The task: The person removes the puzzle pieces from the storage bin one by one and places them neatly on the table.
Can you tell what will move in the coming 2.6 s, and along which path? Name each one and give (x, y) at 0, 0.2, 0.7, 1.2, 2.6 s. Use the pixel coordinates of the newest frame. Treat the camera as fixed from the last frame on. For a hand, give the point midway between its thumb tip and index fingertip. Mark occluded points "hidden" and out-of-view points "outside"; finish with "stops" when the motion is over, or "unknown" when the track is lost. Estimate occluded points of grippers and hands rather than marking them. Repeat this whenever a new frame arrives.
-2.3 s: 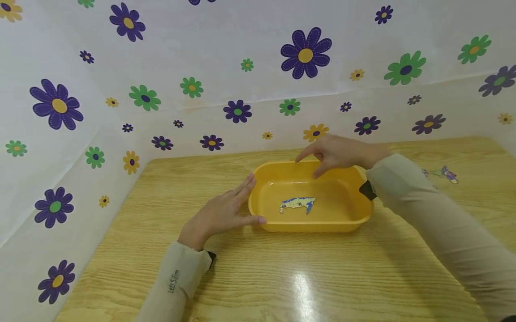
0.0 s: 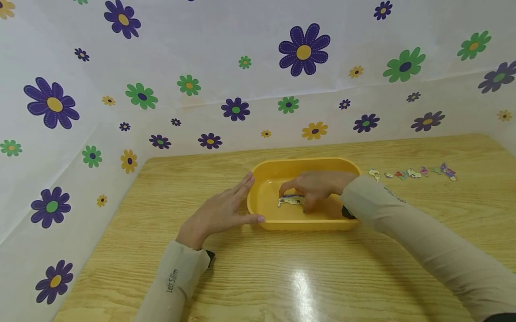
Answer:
blue and white whale puzzle piece: (293, 200) (292, 198) (295, 183) (299, 172) (343, 148)
right hand: (293, 204) (292, 201) (292, 188) (296, 176) (337, 155)

